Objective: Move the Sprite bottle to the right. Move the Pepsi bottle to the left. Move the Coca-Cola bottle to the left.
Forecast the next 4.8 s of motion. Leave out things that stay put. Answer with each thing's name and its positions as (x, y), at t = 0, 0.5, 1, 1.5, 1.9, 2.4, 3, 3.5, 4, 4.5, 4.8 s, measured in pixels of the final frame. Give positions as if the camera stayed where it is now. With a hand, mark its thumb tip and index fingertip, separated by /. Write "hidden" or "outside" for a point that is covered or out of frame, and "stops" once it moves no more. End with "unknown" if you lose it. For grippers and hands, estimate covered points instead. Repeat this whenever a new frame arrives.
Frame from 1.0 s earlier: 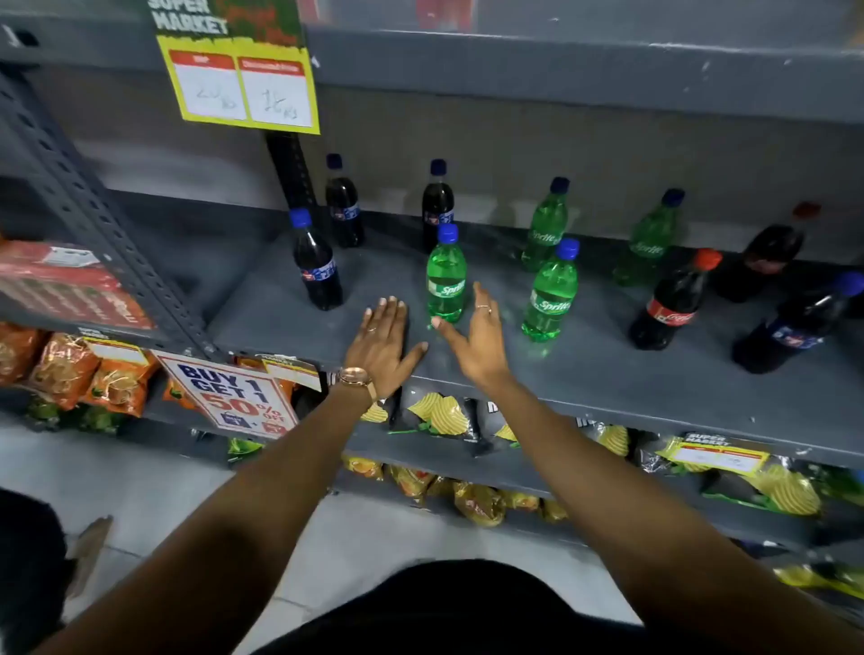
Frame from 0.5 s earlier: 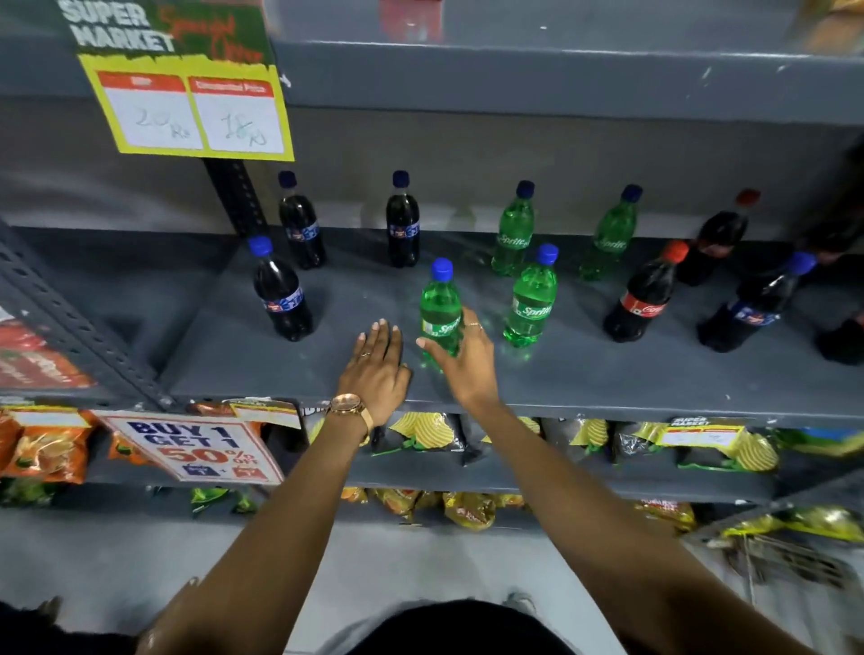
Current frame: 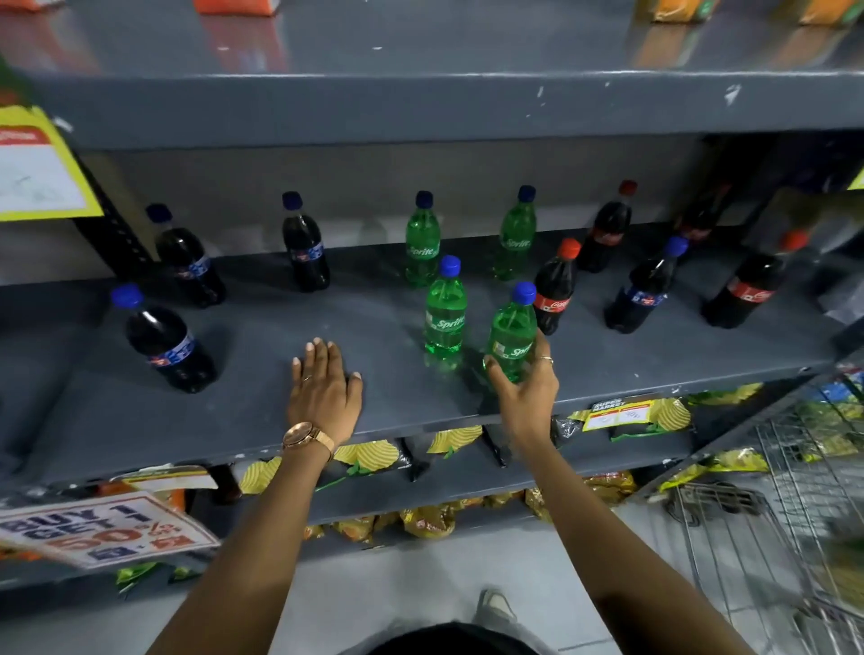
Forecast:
green Sprite bottle: (512, 338) (512, 315) stops
Pepsi bottle with blue cap: (645, 289) (645, 289) (645, 283) (620, 348) (431, 385) (327, 321) stops
Coca-Cola bottle with red cap: (553, 288) (553, 288) (553, 288) (553, 288) (553, 288) (553, 288) (553, 288) (553, 288) (553, 288) (556, 293) (627, 304)
left hand: (352, 372)/(327, 342) (359, 369)/(327, 341) (361, 372)/(333, 340) (362, 373)/(333, 342) (335, 396)/(296, 361) (337, 405)/(291, 356) (337, 404)/(290, 356) (334, 405)/(287, 359) (473, 432)/(422, 396) (509, 387)/(448, 364) (515, 389)/(462, 371)
right hand: (488, 360)/(520, 326) (515, 337)/(535, 315) (609, 299)/(648, 291) (585, 363)/(620, 351) (401, 412)/(432, 378) (297, 360)/(336, 330) (289, 359)/(332, 324) (307, 370)/(349, 323) (546, 330)/(553, 325) (531, 327)/(547, 305) (595, 333)/(619, 314)

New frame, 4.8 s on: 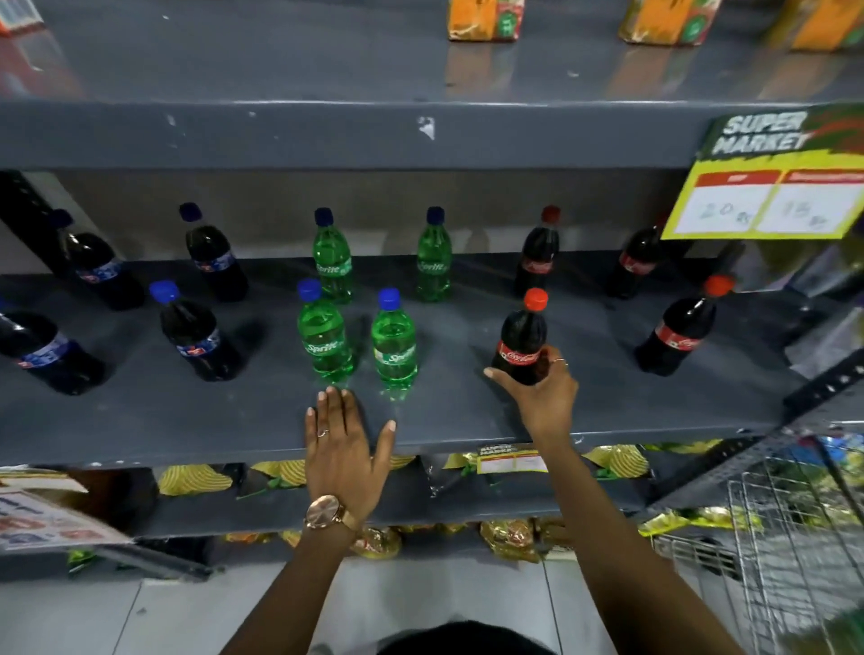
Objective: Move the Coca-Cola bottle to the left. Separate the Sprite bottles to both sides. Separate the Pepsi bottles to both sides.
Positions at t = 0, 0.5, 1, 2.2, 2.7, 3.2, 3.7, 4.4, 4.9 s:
green Sprite bottle: (393, 343) (393, 343) (393, 343) (452, 329) stops
Coca-Cola bottle with red cap: (521, 342) (571, 320) stops
Pepsi bottle with blue cap: (43, 351) (43, 351) (43, 351) (43, 351) (43, 351) (43, 351) (43, 351) (61, 343) (62, 342)
left hand: (387, 423)/(344, 398) (384, 424)/(347, 400) (384, 425)/(346, 401) (371, 372)/(318, 365) (358, 368)/(321, 365) (360, 376)/(310, 353) (169, 388)/(112, 374) (106, 376)/(75, 371) (107, 373)/(77, 369)
right hand: (487, 370)/(523, 350) (538, 346)/(569, 332) (542, 346)/(604, 325) (426, 365)/(458, 339) (426, 367)/(456, 340) (424, 370)/(483, 324) (196, 425)/(210, 389) (176, 379)/(219, 351) (162, 383)/(212, 358)

